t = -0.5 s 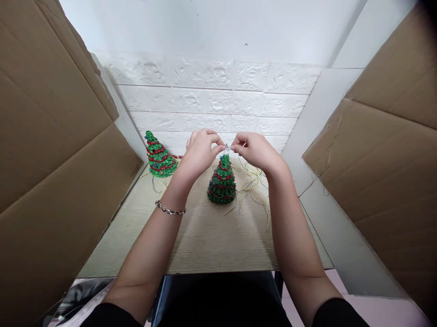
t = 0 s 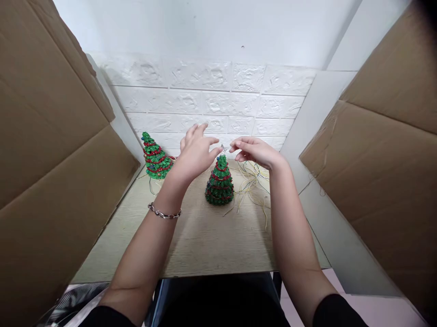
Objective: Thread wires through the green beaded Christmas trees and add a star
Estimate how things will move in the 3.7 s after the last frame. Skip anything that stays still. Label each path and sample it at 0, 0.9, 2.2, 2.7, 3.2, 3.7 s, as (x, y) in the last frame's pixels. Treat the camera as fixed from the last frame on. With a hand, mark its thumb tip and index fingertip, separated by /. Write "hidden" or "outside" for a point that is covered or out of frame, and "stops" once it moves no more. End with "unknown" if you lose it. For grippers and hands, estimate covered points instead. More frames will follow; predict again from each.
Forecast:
pair of green and white wires: hidden hidden (203, 114) (192, 123) (181, 131) (213, 119)
left hand: (220, 148)/(218, 142) (214, 204)/(207, 189) (177, 127)/(180, 135) (185, 130)/(180, 146) (168, 131)/(176, 107) (218, 132)/(215, 132)
right hand: (235, 144)/(233, 148) (245, 141)/(245, 137) (255, 168)/(257, 171) (251, 186)/(253, 185) (259, 161)/(257, 162) (253, 130)/(252, 131)

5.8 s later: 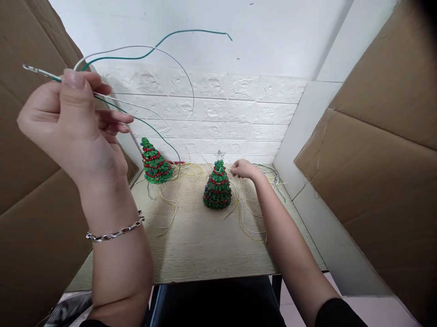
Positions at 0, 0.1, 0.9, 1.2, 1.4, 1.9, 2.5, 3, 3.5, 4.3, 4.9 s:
pair of green and white wires: hidden (144, 57) (149, 69) (152, 71) (151, 72) (177, 105) (198, 153) (233, 119) (290, 127) (233, 153) (234, 157)
pair of green and white wires: hidden (141, 123) (143, 127) (146, 127) (142, 127) (165, 140) (167, 229) (166, 202) (167, 222) stops
right hand: (231, 172)/(229, 172) (227, 158)/(223, 150) (241, 149)/(241, 150) (241, 156)/(240, 140) (238, 189)/(243, 188) (238, 180)/(242, 185) (187, 162)/(178, 149) (249, 113)/(236, 99) (293, 107)/(297, 79) (231, 151)/(227, 158) (229, 156)/(224, 164)

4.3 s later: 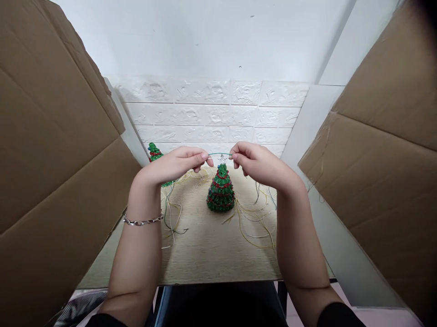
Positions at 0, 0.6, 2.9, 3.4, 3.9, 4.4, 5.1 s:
pair of green and white wires: (236, 157) (236, 160) hidden hidden (285, 223) (262, 171) (257, 183)

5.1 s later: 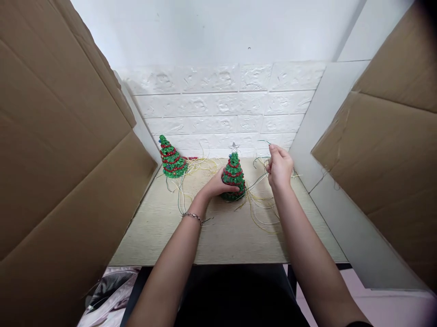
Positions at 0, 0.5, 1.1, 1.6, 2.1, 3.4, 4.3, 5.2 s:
green beaded Christmas tree with clear star: (234, 177) (232, 173) (220, 164) (226, 165) hidden (216, 159) (220, 162) (219, 161)
pair of green and white wires: (268, 170) (267, 171) (255, 156) (248, 160) (246, 161) (241, 160) (245, 158) (242, 162)
left hand: (239, 190)/(234, 168) (240, 183)/(232, 165) (231, 172)/(220, 160) (234, 177)/(221, 160) unknown
right hand: (271, 143)/(270, 146) (275, 143)/(269, 147) (252, 156)/(249, 154) (244, 159)/(240, 158) (243, 160)/(240, 159) (239, 163)/(237, 166) (244, 160)/(241, 161) (241, 164)/(238, 162)

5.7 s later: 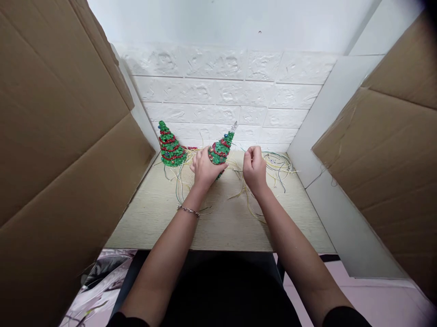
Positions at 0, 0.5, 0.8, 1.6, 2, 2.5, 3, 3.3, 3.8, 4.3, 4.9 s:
left hand: (226, 165)/(210, 147) (224, 164)/(210, 145) (223, 164)/(212, 145) (225, 165)/(214, 146) (224, 164)/(212, 146) (225, 166)/(216, 147) (227, 165)/(215, 147) (222, 162)/(207, 144) (225, 163)/(213, 144) (220, 159)/(205, 141) (219, 159)/(203, 141)
right hand: (248, 152)/(246, 155) (251, 148)/(249, 152) (250, 151)/(249, 155) (248, 149)/(247, 153) (244, 153)/(241, 153) (244, 152)/(241, 153) (236, 156)/(242, 150) (239, 155)/(240, 155) (243, 151)/(242, 155) (238, 155)/(237, 155) (238, 156)/(240, 149)

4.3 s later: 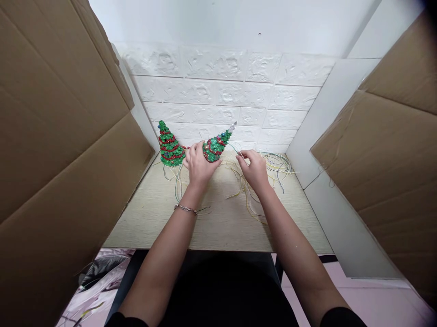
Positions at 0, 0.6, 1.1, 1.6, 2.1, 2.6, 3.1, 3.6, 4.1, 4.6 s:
right hand: (237, 156)/(237, 156) (237, 157)/(240, 150) (243, 152)/(240, 155) (241, 156)/(239, 155) (246, 153)/(241, 150) (240, 155)/(242, 148) (245, 152)/(240, 151) (240, 154)/(241, 153) (241, 153)/(239, 158) (243, 152)/(242, 161)

